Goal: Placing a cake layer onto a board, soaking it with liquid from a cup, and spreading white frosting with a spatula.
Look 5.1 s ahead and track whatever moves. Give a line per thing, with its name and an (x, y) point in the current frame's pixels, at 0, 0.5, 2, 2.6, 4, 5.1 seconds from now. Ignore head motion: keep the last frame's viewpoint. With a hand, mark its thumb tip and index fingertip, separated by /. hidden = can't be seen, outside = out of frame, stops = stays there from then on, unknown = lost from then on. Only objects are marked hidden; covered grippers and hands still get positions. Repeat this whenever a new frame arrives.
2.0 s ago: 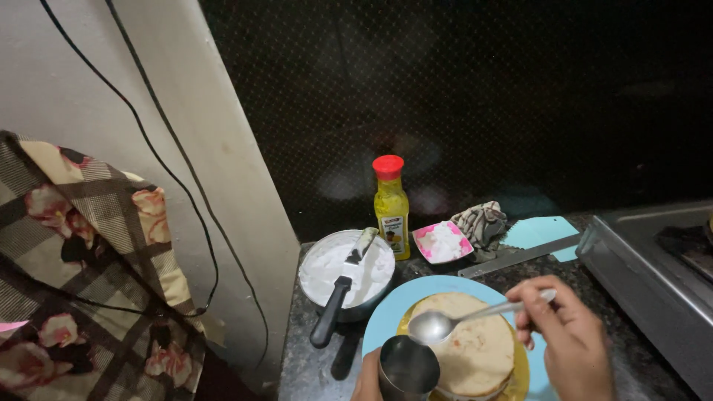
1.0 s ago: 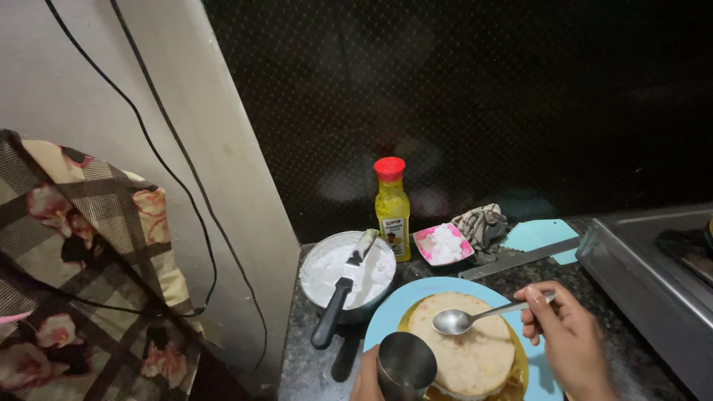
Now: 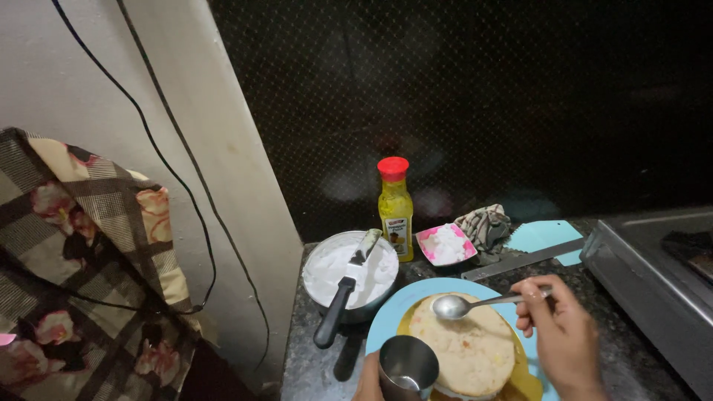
steel cup: (408, 369) (423, 359) (396, 366) (426, 356) (383, 360) (387, 357)
metal spoon: (481, 303) (449, 353) (475, 299) (454, 342) (458, 306) (490, 323)
left hand: (416, 374)/(388, 342) (435, 383)/(398, 330) outside/(379, 341) (439, 374)/(397, 330) (408, 390)/(365, 335) (399, 386)/(367, 332)
right hand: (525, 289)/(516, 291) (473, 322)/(469, 333) (509, 291)/(506, 288) (481, 317)/(475, 323) (491, 293)/(485, 295) (548, 301)/(529, 307)

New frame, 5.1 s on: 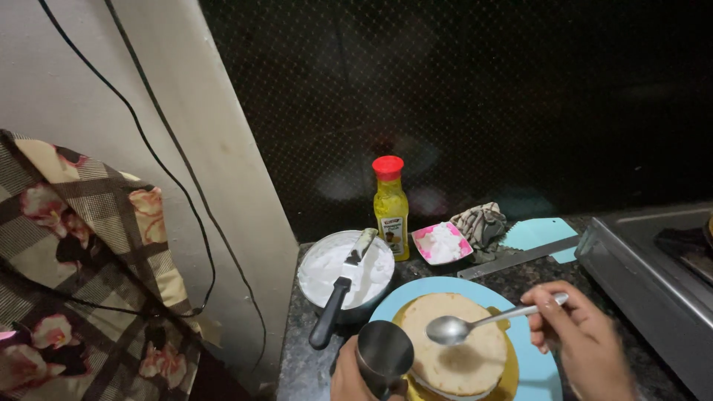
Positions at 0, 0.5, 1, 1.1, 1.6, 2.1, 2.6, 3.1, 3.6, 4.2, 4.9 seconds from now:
steel cup: (383, 356) (380, 359) (402, 354) (417, 354) (387, 355) (380, 356) (385, 358) (423, 349) (387, 351) (379, 353) (384, 358)
metal spoon: (486, 321) (488, 321) (455, 330) (445, 342) (481, 324) (508, 319) (478, 305) (448, 346) (478, 311) (514, 318) (474, 314)
left hand: (395, 385)/(363, 332) (401, 387)/(363, 333) (407, 378)/(376, 328) (423, 383)/(388, 326) (396, 389)/(363, 329) (392, 386)/(357, 330) (395, 386)/(360, 331) (423, 373)/(390, 325) (400, 383)/(362, 326) (396, 384)/(357, 330) (401, 389)/(363, 332)
right hand: (543, 299)/(524, 305) (537, 307)/(524, 311) (517, 310)/(501, 311) (477, 319)/(473, 324) (538, 302)/(524, 308) (559, 308)/(547, 310) (517, 306)/(510, 297) (461, 331)/(456, 333) (531, 291)/(514, 295) (562, 304)/(549, 308) (521, 309)/(513, 307)

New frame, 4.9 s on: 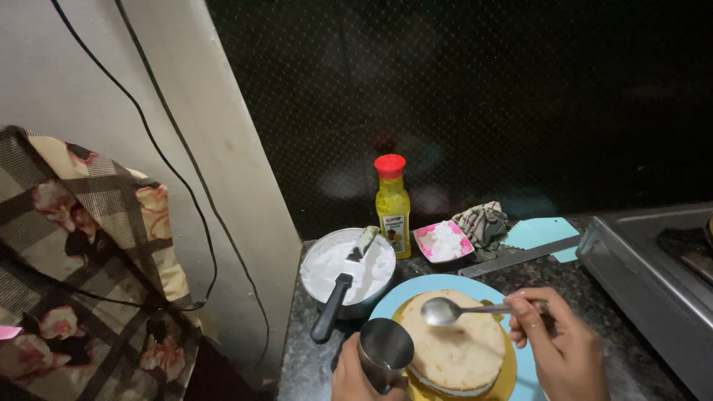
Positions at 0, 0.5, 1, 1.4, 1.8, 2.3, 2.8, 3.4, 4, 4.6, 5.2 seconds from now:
steel cup: (384, 353) (407, 339) (381, 345) (380, 345) (379, 346) (379, 346) (423, 340) (382, 347) (380, 345) (376, 346) (433, 319)
metal spoon: (474, 310) (438, 331) (465, 292) (499, 286) (508, 305) (498, 313) (446, 328) (481, 326) (507, 322) (510, 306) (474, 298)
left hand: (401, 383)/(364, 327) (420, 376)/(383, 311) (402, 374)/(361, 321) (400, 375)/(355, 321) (401, 376)/(358, 322) (400, 376)/(356, 321) (427, 375)/(389, 309) (397, 380)/(358, 320) (395, 379)/(357, 320) (395, 379)/(354, 322) (438, 353)/(398, 291)
right hand: (520, 304)/(512, 303) (466, 309)/(458, 315) (500, 275)/(492, 280) (538, 274)/(533, 274) (549, 288)/(539, 295) (540, 300)/(529, 307) (462, 318)/(454, 323) (529, 302)/(517, 306) (558, 302)/(548, 308) (554, 287)/(542, 292) (539, 271)/(520, 277)

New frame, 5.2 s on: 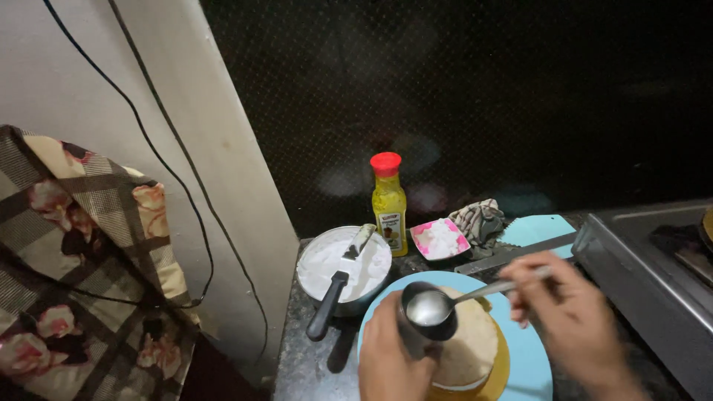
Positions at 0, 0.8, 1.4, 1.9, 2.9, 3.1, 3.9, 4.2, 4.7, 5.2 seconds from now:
steel cup: (426, 317) (545, 268) (544, 270) (549, 276) stops
black-handled spatula: (340, 280) (340, 280) (342, 281) (355, 283) stops
left hand: (432, 351)/(393, 290) (468, 294)/(422, 247) (329, 302)/(320, 331) (347, 311)/(353, 328) (352, 323)/(363, 336) (355, 326)/(364, 338) (367, 330)/(360, 336) (372, 330)/(367, 341) (375, 331)/(368, 342) (336, 331)/(342, 338)
right hand: (532, 270)/(515, 275) (517, 282)/(544, 242) (528, 281)/(561, 252) (545, 279)/(610, 246) (494, 306)/(493, 293) (495, 304)/(494, 293) (500, 300)/(497, 293) (507, 303)/(500, 296) (509, 303)/(502, 299) (512, 296)/(503, 295)

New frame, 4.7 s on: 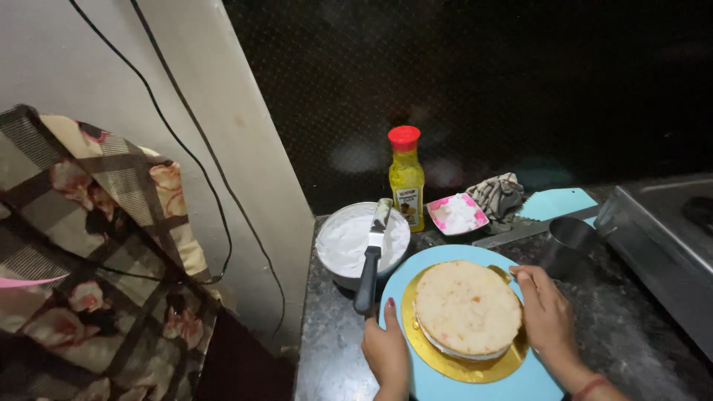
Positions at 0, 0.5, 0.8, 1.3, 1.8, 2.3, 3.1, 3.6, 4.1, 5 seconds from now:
black-handled spatula: (373, 253) (373, 253) (372, 255) (390, 216) (404, 203) (424, 218) (391, 237) (448, 231) (527, 294) (525, 293)
steel bowl of white frosting: (362, 245) (362, 245) (362, 245) (362, 245) (368, 249) (371, 257) (374, 254) (373, 263) (365, 252) (365, 252)
left hand: (390, 302)/(383, 313) (352, 302)/(357, 309) (364, 279)/(364, 302) (404, 259)/(407, 271) (353, 264)/(333, 271) (340, 278)/(322, 250) (342, 280)/(324, 248) (350, 294)/(329, 276) (365, 299)/(373, 302) (386, 314)/(379, 328)
right hand: (526, 273)/(518, 270) (528, 267)/(518, 266) (503, 242)/(502, 236) (411, 221)/(402, 215) (423, 215)/(417, 199) (442, 219)/(438, 207) (403, 241)/(398, 241) (470, 242)/(458, 235) (600, 307)/(542, 299) (593, 309)/(528, 292)

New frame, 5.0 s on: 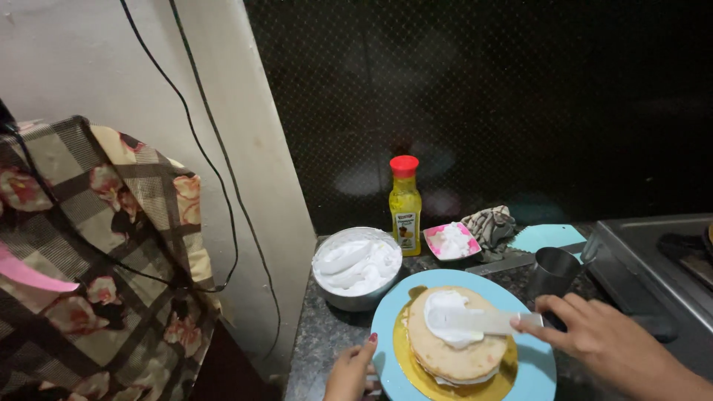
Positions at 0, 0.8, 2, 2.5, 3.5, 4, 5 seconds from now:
black-handled spatula: (513, 323) (440, 269) (461, 276) (533, 319) (516, 340) (514, 357) (521, 307)
left hand: (375, 338)/(368, 353) (340, 306)/(315, 304) (329, 323)/(336, 329) (345, 330)/(349, 343) (369, 339)/(375, 356) (375, 349)/(378, 372) (377, 343)/(376, 363)
right hand: (583, 345)/(518, 324) (454, 265)/(444, 264) (491, 286)/(471, 276) (585, 334)/(563, 310) (566, 372)/(514, 335) (568, 388)/(528, 359) (566, 348)/(528, 320)

